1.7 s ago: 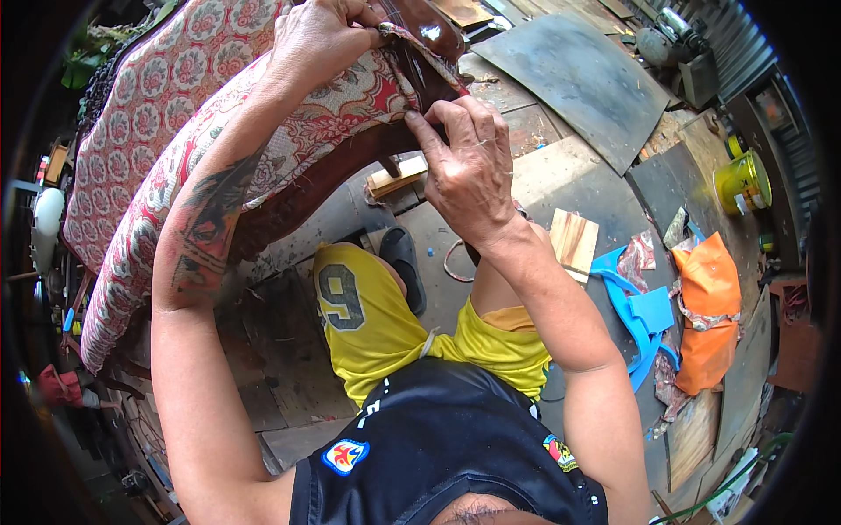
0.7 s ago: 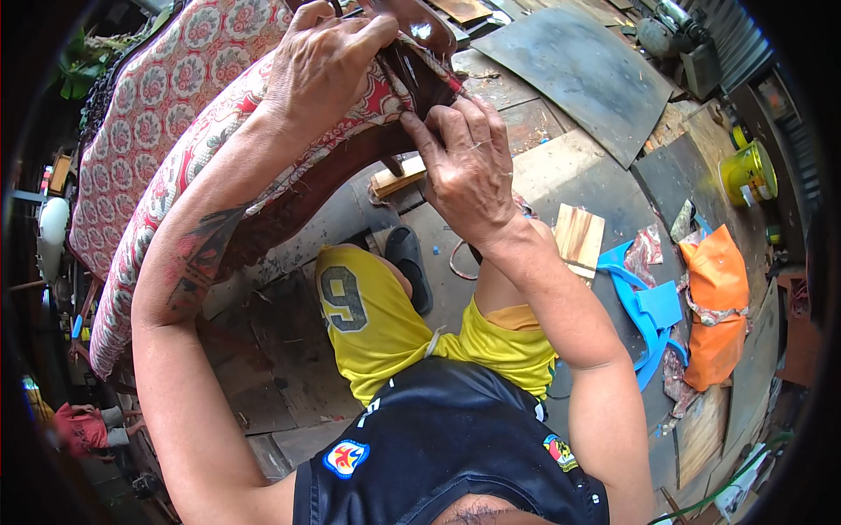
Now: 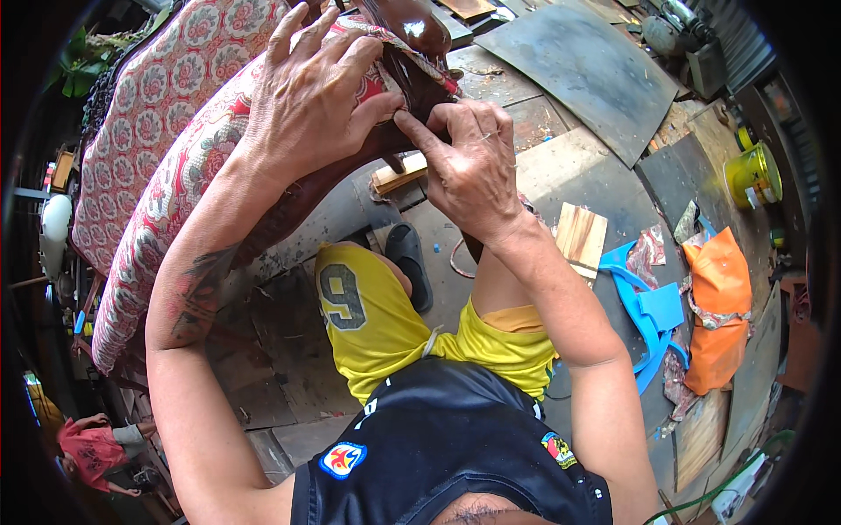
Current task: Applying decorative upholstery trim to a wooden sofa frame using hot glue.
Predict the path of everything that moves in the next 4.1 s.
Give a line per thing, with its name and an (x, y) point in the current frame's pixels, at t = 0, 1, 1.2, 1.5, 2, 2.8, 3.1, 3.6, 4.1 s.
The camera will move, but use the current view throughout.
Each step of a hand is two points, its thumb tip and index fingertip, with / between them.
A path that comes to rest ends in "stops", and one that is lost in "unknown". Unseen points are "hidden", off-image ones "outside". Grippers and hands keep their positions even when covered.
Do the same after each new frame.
floral fabric piping trim: (420, 60) (382, 76) (385, 81) (387, 88) (394, 86) (384, 62) (394, 77) stops
left hand: (397, 90)/(381, 44) (390, 122)/(385, 108) (398, 135)/(403, 120) (408, 136)/(408, 120) (408, 140)/(413, 123) (411, 137)/(414, 124) (411, 138)/(414, 124) (409, 141)/(419, 123) (417, 140)/(418, 120)
right hand: (431, 154)/(407, 116) (392, 55)/(373, 57) (389, 59)/(393, 57) (381, 71)/(387, 77) (399, 57)/(396, 60) (380, 25)/(372, 49) (398, 46)/(406, 46) (401, 41)/(418, 42) (392, 42)/(399, 46)

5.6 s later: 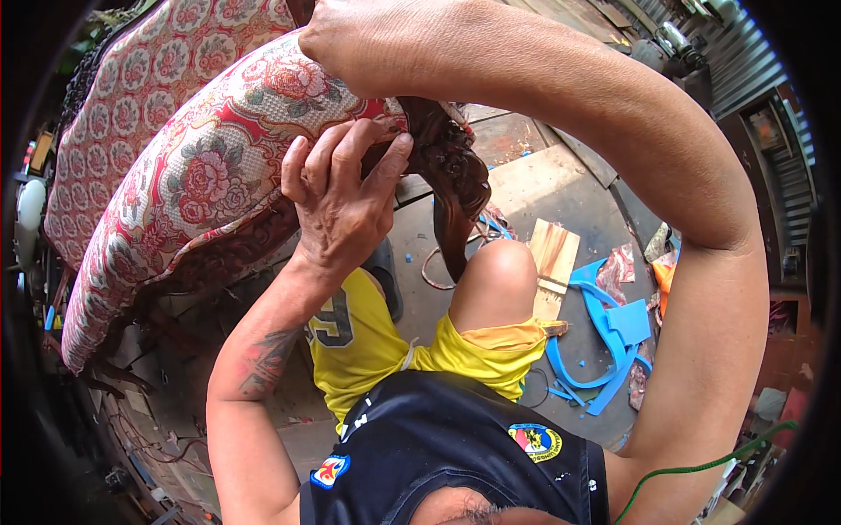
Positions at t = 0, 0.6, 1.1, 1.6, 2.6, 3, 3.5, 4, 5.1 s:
floral fabric piping trim: (393, 108) (389, 110) (388, 107) (391, 111) (407, 58) (407, 56) (408, 54) (410, 55) (411, 64)
left hand: (382, 171)/(404, 142) (360, 163)/(396, 141) (364, 165)/(395, 139) (360, 165)/(396, 144) (365, 160)/(396, 141) (365, 157)/(399, 140) (367, 155)/(400, 144) (378, 130)/(382, 95) (370, 50)/(370, 39)
right hand: (365, 80)/(366, 63) (339, 87)/(329, 75) (368, 78)/(363, 63) (356, 83)/(349, 62) (435, 139)/(414, 124) (433, 137)/(405, 116) (433, 137)/(402, 116) (424, 138)/(402, 114) (416, 136)/(403, 112)

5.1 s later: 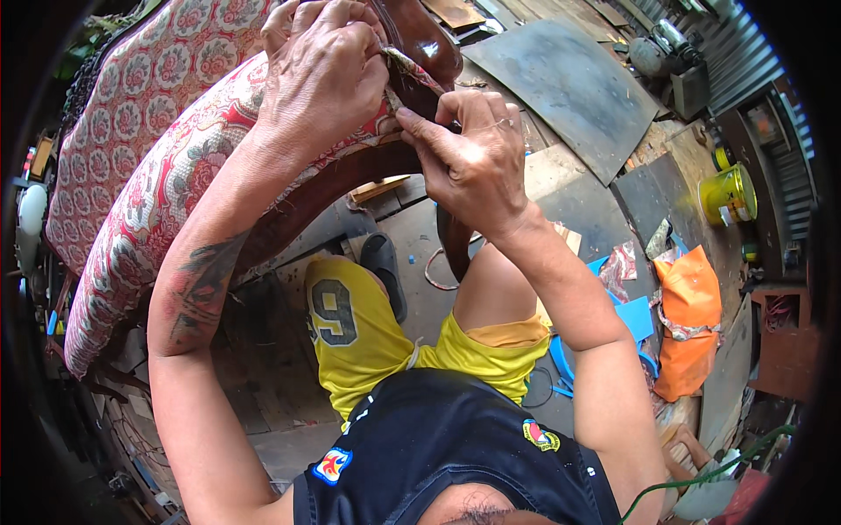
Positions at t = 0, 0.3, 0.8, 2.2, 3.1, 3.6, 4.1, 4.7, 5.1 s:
right hand: (418, 138)/(405, 114) (422, 137)/(406, 118) (425, 142)/(406, 117) (422, 138)/(413, 115) (428, 139)/(420, 130) (425, 136)/(422, 131) (428, 129)/(447, 126) (438, 133)/(422, 119) (431, 134)/(418, 126)

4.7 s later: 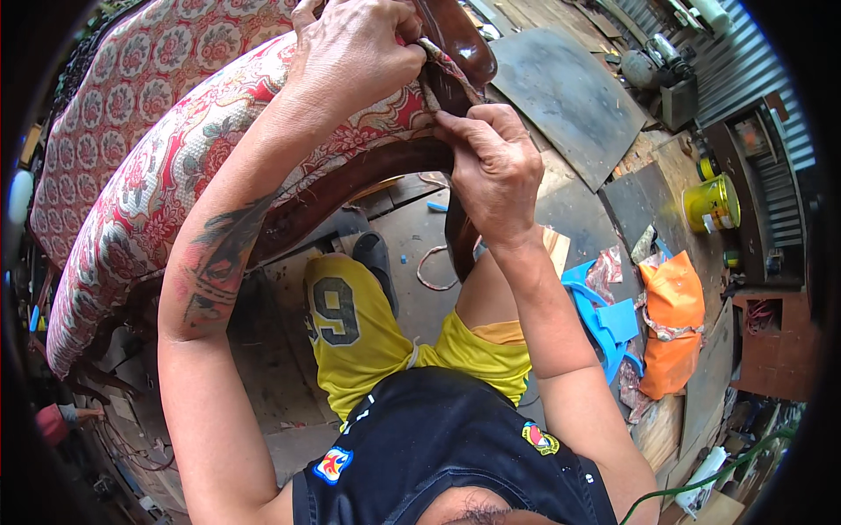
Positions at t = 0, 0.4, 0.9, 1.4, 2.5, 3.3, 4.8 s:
floral fabric piping trim: (448, 64) (444, 64) (444, 63) (441, 65) (445, 62) hidden (491, 81)
right hand: (459, 131)/(446, 117) (453, 132)/(441, 123) (451, 132)/(439, 117) (447, 134)/(441, 125) (441, 133)/(440, 123) (453, 144)/(452, 130) (505, 117)/(500, 101)

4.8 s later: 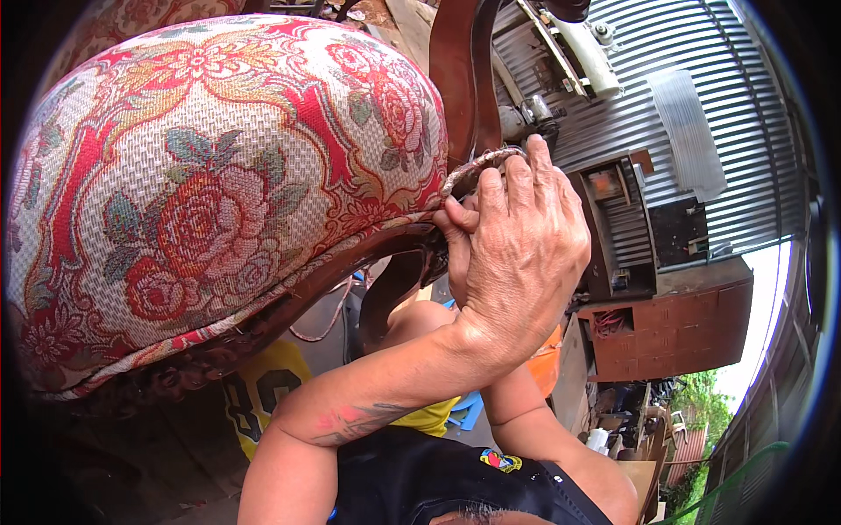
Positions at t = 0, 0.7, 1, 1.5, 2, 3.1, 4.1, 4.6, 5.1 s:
floral fabric piping trim: (476, 163) (454, 118) (446, 123) (448, 140) (442, 137) (445, 130) (451, 130) (456, 125) (463, 125)
left hand: (530, 216)/(524, 174) (346, 355)/(346, 362) (332, 349)/(336, 355) (323, 338)/(326, 346) (320, 333)/(320, 341) (326, 340)/(321, 350) (343, 326)/(333, 337) (369, 333)/(360, 343) (344, 343)/(346, 344)
right hand: (467, 194)/(473, 181) (421, 208)/(429, 196) (418, 216)/(427, 201) (421, 221)/(435, 206) (418, 229)/(431, 208) (423, 212)/(429, 202) (419, 214)/(432, 202) stops

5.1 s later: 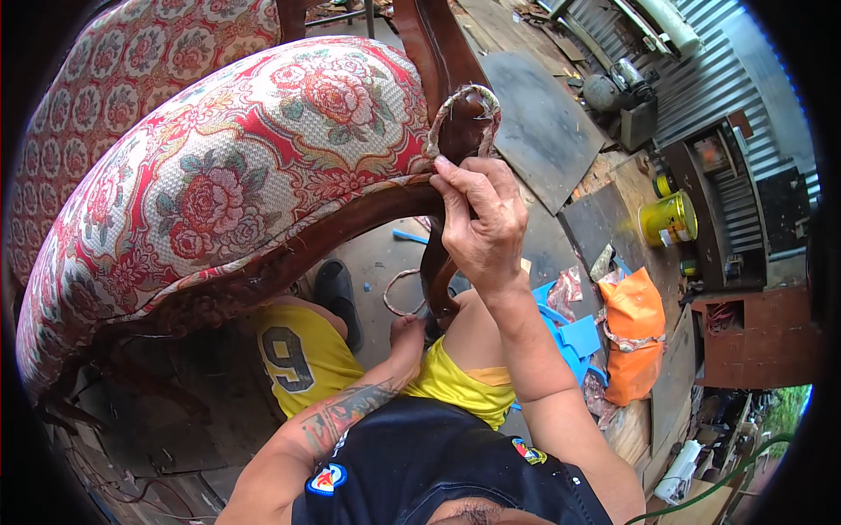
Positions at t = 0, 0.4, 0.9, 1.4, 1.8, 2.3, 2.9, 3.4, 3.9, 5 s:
floral fabric piping trim: (469, 89) (469, 88) (467, 89) (456, 140) stops
yellow hot glue gun: hidden hidden hidden hidden (524, 344) (524, 344) (561, 322) (584, 242) (536, 199) (501, 201)
left hand: (420, 319)/(422, 320) (418, 339)/(419, 343) (411, 318)/(416, 341) (428, 298)/(425, 300) (329, 284)/(336, 298) (402, 308)/(398, 300) (440, 300)/(437, 290) (495, 254)/(521, 247) (489, 237)/(513, 199) (471, 221)/(508, 213)
right hand: (440, 183)/(440, 165) (441, 179)/(447, 159) (440, 184)/(449, 158) (454, 194)/(469, 182) (583, 278)/(575, 281) (466, 345)/(489, 342) (547, 343)/(547, 323) (541, 309)/(542, 241) (496, 265)/(504, 231) (460, 247)/(469, 210)

